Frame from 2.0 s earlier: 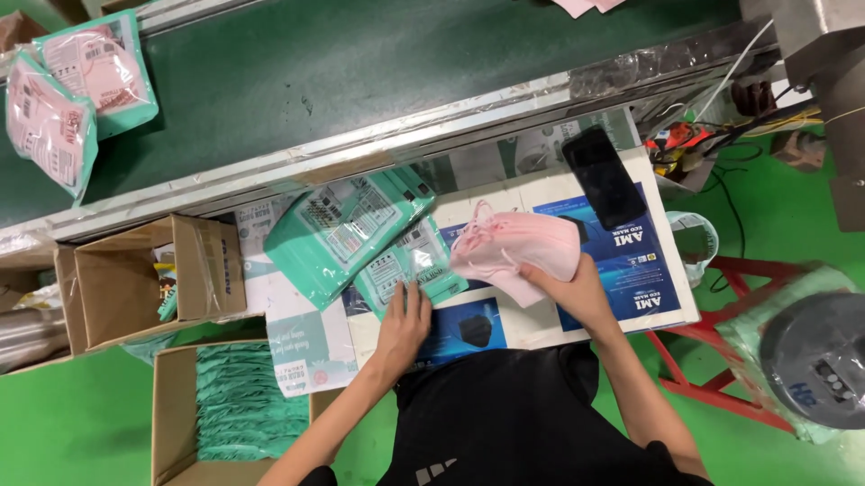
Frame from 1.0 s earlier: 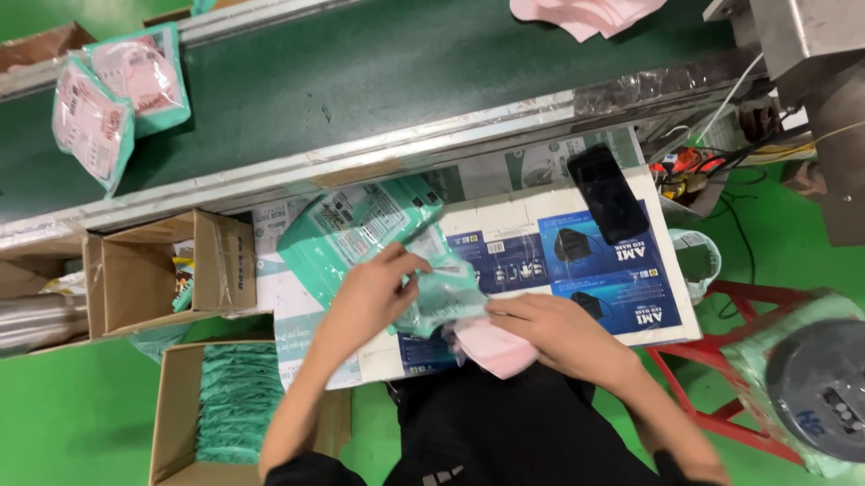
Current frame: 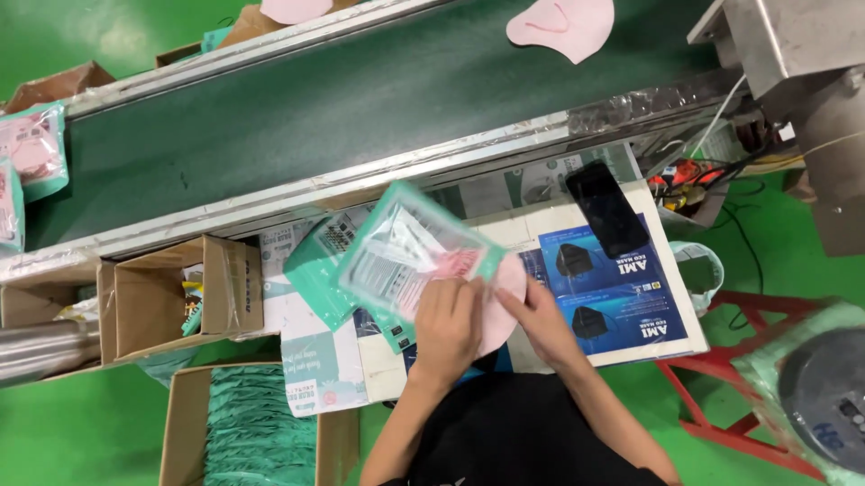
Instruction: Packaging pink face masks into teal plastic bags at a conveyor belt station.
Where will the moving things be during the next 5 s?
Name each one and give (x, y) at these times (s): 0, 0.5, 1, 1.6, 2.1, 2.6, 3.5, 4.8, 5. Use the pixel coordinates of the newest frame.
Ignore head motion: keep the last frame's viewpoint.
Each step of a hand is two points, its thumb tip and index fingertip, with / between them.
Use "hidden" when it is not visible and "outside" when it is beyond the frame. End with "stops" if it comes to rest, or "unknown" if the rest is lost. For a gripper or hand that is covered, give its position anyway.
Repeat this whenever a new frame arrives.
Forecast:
stack of pink face masks: (487, 286) (466, 270) (470, 270) hidden hidden hidden (473, 313) (181, 166) (181, 166)
teal plastic bag: (419, 254) (459, 247) (475, 270) (501, 301) (503, 314) (484, 308) (462, 310) (179, 172) (179, 172)
stack of pink face masks: (564, 24) (564, 24) (564, 24) (564, 24) (564, 24) (564, 24) (564, 24) (444, 40) (406, 40)
left hand: (479, 294)/(478, 281) (491, 304)/(494, 289) (501, 312)/(502, 302) (495, 301)/(496, 290) (482, 318)/(486, 309) (449, 321)/(451, 312) (452, 324)/(448, 299) (425, 283)/(426, 275) (423, 280)/(427, 272)
right hand: (497, 298)/(495, 276) (506, 293)/(499, 272) (498, 297)/(495, 270) (520, 304)/(518, 285) (528, 313)/(520, 297) (519, 308)/(516, 295) (526, 284)/(543, 252) (415, 111)/(449, 30) (411, 97)/(399, 47)

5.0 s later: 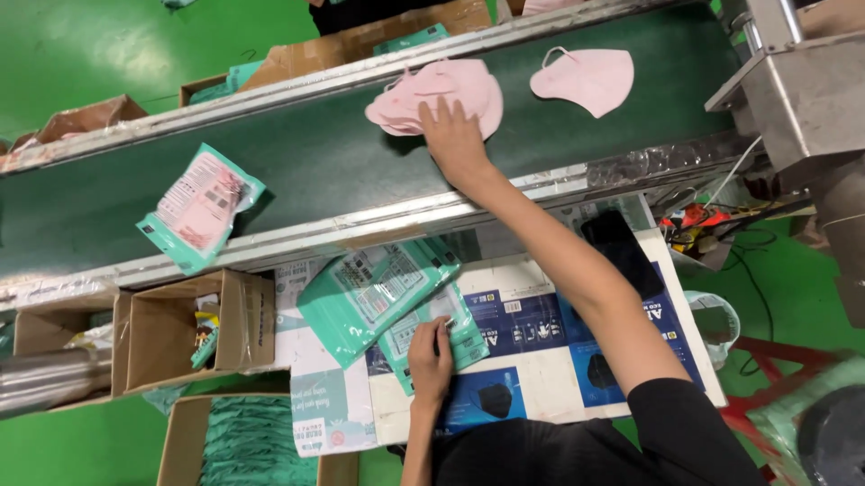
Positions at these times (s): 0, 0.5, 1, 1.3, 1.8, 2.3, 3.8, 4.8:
stack of pink face masks: (437, 99) (425, 282) (520, 314) (526, 313) (529, 314) (587, 294) (523, 442) (522, 349)
teal plastic bag: (432, 335) (432, 335) (432, 335) (432, 335) (432, 335) (444, 351) (476, 372) (469, 328)
left hand: (441, 328)/(445, 320) (415, 303)/(404, 280) (520, 336)/(504, 294) (538, 353)/(495, 279) (521, 347)/(511, 304) (459, 372)/(457, 352) (447, 358)/(461, 339) (522, 347)/(521, 328)
right hand: (435, 147)/(426, 101) (470, 337)/(477, 288) (537, 332)/(556, 279) (529, 349)/(540, 294) (538, 335)/(547, 307) (582, 311)/(596, 289) (551, 438)/(519, 399) (534, 353)/(520, 343)

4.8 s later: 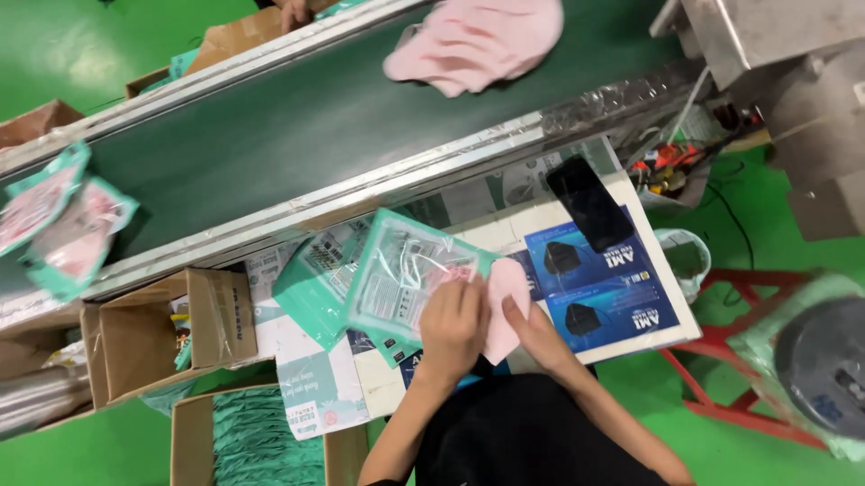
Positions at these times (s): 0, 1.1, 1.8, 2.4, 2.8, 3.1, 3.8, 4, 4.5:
stack of pink face masks: (492, 300) (484, 317) (474, 321) (465, 325) (452, 321) (441, 321) (166, 175) stops
teal plastic bag: (416, 277) (480, 306) (496, 308) (471, 312) (454, 311) (444, 313) (165, 180) stops
left hand: (483, 294)/(479, 275) (474, 306)/(476, 294) (473, 322)/(475, 310) (433, 317)/(433, 307) (416, 311)/(412, 303) (390, 302)/(380, 296) (374, 203)/(356, 181) (414, 263)/(409, 246) (432, 309)/(425, 291)
right hand: (505, 302)/(493, 296) (519, 303)/(507, 289) (524, 301)/(514, 290) (515, 300)/(512, 289) (505, 298)/(500, 286) (511, 302)/(507, 290) (576, 278)/(568, 264) (533, 273)/(527, 264) (437, 130)/(433, 120)

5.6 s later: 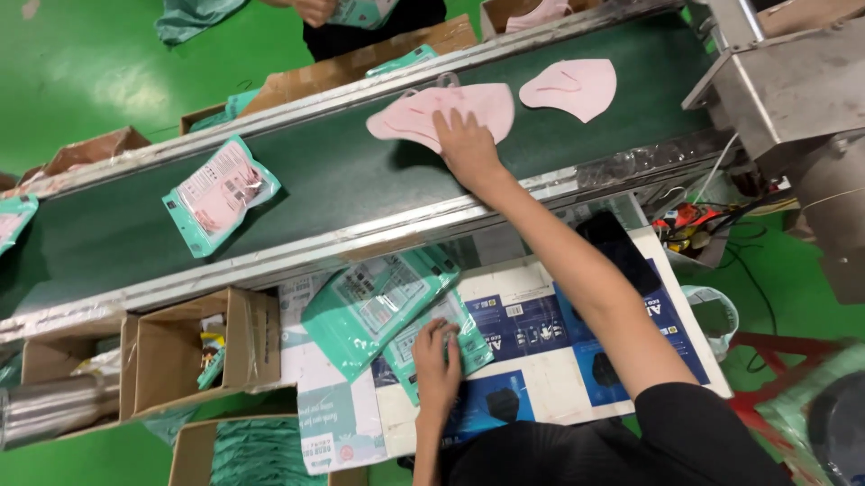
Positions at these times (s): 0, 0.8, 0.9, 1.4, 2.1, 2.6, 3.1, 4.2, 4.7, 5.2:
stack of pink face masks: (443, 115) (494, 303) (503, 302) (519, 325) (518, 321) (555, 303) (508, 434) (542, 377) (533, 344) (527, 351)
teal plastic bag: (437, 346) (437, 346) (437, 346) (437, 346) (437, 346) (451, 356) (487, 359) (493, 314) (475, 342) (510, 332)
left hand: (452, 340)/(451, 327) (507, 342)/(489, 307) (501, 341)/(473, 305) (525, 349)/(507, 302) (522, 350)/(500, 326) (434, 392)/(437, 357) (443, 376)/(449, 349) (459, 351)/(462, 330) (491, 350)/(480, 337) (516, 359)/(513, 356)
right hand: (444, 155)/(437, 113) (514, 313)/(537, 276) (517, 316)/(553, 270) (532, 353)/(541, 306) (524, 355)/(524, 325) (557, 324)/(559, 304) (529, 432)/(492, 413) (544, 401)/(532, 360) (524, 360)/(522, 327) (526, 355)/(517, 340)

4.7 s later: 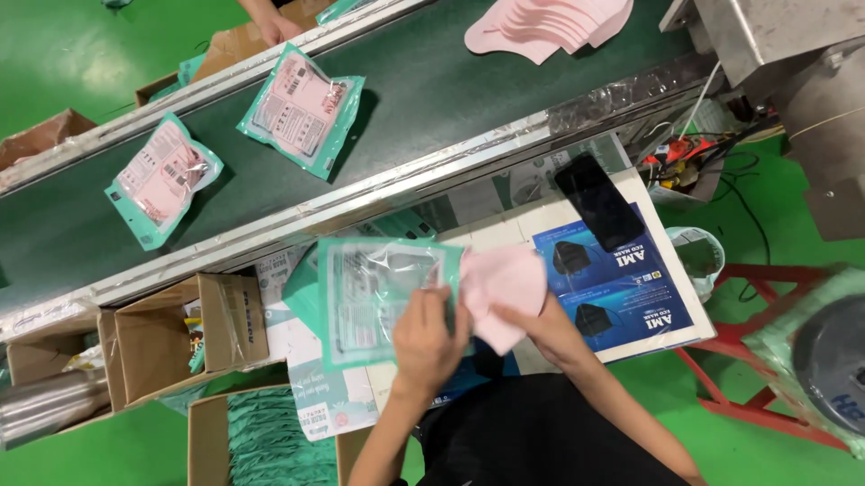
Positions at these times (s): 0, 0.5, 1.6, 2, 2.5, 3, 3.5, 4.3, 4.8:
stack of pink face masks: (500, 290) (498, 299) (464, 287) (457, 277) (489, 364) hidden hidden hidden (488, 329)
teal plastic bag: (388, 297) (424, 287) (467, 288) (460, 273) (508, 360) (502, 315) (508, 320) (493, 325) (487, 321)
left hand: (460, 300)/(446, 288) (486, 307)/(482, 304) (498, 334)/(502, 324) (495, 337)/(506, 312) (500, 338)/(500, 298) (491, 317)/(490, 307) (494, 325)/(493, 318) (466, 337)/(467, 327) (441, 339)/(445, 329)
right hand: (498, 307)/(498, 273) (503, 301)/(495, 287) (487, 295)/(487, 286) (506, 308)/(500, 288) (519, 341)/(514, 324) (520, 318)/(515, 303) (520, 318)/(513, 307) (518, 318)/(511, 308) (521, 309)/(518, 291)

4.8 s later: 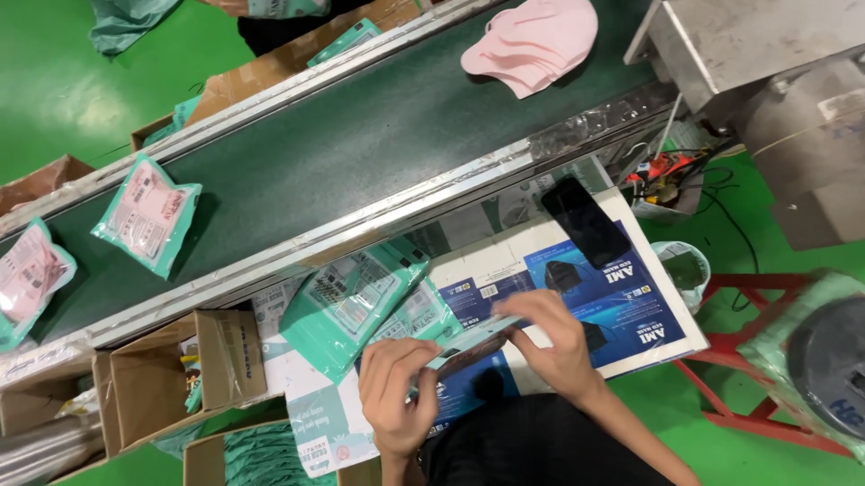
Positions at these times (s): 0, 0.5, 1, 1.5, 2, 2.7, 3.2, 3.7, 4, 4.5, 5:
stack of pink face masks: (476, 351) (460, 354) (412, 244) (268, 200) stops
teal plastic bag: (473, 343) (458, 342) (408, 239) (268, 206) stops
stack of pink face masks: (532, 45) (532, 45) (532, 45) (380, 107) (343, 161) (463, 289) (496, 299) (499, 310) (498, 298) (525, 285) (476, 348)
left hand: (428, 363)/(430, 352) (402, 338)/(399, 335) (399, 279)/(382, 258) (462, 316)/(448, 292) (408, 306)/(397, 279) (488, 315)/(477, 284) (520, 333)/(493, 288) (510, 330)/(482, 283) (519, 332)/(516, 314) (427, 375)/(431, 342) (415, 367)/(423, 345)
right hand: (507, 329)/(502, 312) (517, 326)/(523, 300) (568, 291)/(581, 255) (383, 192)/(394, 122) (391, 187)/(375, 146) (512, 303)/(547, 244) (517, 323)/(519, 289) (528, 321)/(531, 286) (518, 316)/(518, 287) (545, 296)/(552, 275) (513, 360)/(500, 329)

